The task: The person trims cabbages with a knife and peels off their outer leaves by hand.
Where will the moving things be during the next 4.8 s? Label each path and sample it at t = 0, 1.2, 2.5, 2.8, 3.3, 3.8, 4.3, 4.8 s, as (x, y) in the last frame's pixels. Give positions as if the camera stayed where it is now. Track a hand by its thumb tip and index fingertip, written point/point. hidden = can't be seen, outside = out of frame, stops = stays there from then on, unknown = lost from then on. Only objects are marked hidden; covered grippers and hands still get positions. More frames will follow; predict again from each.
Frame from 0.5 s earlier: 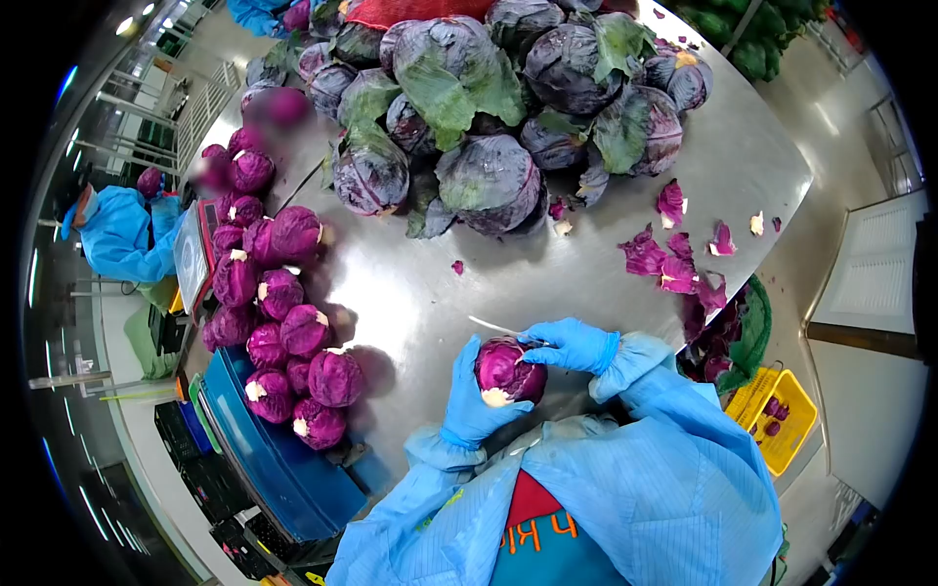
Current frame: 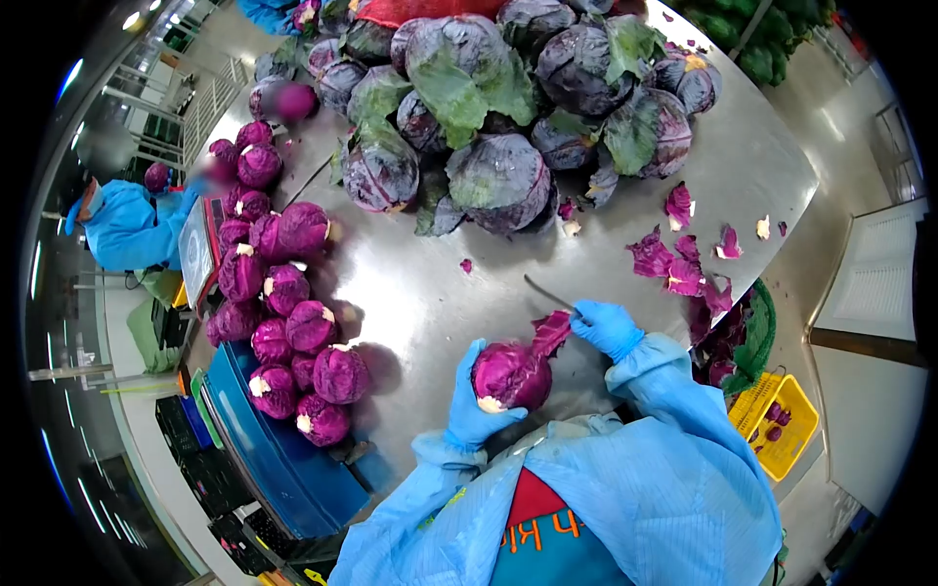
trimmed red cabbage: (511, 377) (526, 362) (557, 344) (546, 343) (527, 351) (528, 361) (523, 360) (507, 368)
knife with wooden handle: (564, 303) (570, 350) (593, 354) (579, 337) (559, 313) (592, 270) (551, 329) (628, 281)
left hand: (528, 416)/(479, 346) (532, 407)/(499, 323) (575, 380)/(519, 309) (562, 382)/(515, 315) (545, 374)/(492, 322) (542, 396)/(505, 330) (527, 371)/(466, 341) (497, 388)/(486, 347)
right hand: (570, 321)/(576, 314) (577, 374)/(579, 362) (598, 397)/(600, 380) (680, 266)/(687, 246) (544, 335)/(546, 318) (580, 288)/(583, 278) (552, 341)/(547, 330) (605, 304)/(599, 290)

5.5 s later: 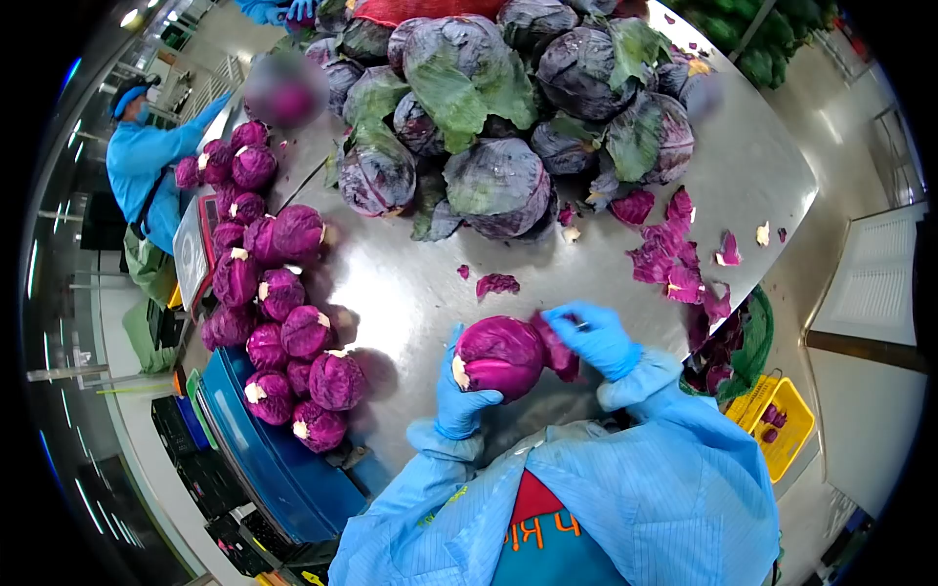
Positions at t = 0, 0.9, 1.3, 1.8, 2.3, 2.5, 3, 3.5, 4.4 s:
trimmed red cabbage: (498, 357) (452, 338) (442, 329) (402, 329) (492, 340) (548, 341) (590, 323) (595, 319) (585, 330)
knife with wooden handle: hidden (475, 350) (490, 337) (505, 325) (705, 305) (749, 338) (613, 345) (616, 342) (596, 355)
heap of purple leaf scraps: (668, 262) (668, 262) (668, 262) (668, 262) (725, 296) (718, 352) stops
bunch of torn purple leaves: (558, 349) (530, 372) (530, 372) (548, 338) hidden hidden hidden hidden hidden
left hand: (496, 396)/(466, 330) (403, 355)/(447, 324) (398, 346)/(445, 315) (363, 352)/(397, 319) (488, 352)/(470, 317) (569, 373)/(503, 314) (606, 354)/(564, 288) (614, 349)/(566, 283) (601, 362)/(555, 292)
right hand: (551, 326)/(546, 313) (492, 360)/(480, 343) (554, 338)/(556, 313) (490, 330)/(485, 301) (704, 296)/(711, 267) (744, 327)/(755, 314) (613, 359)/(625, 361) (615, 356)/(631, 360) (608, 365)/(622, 364)

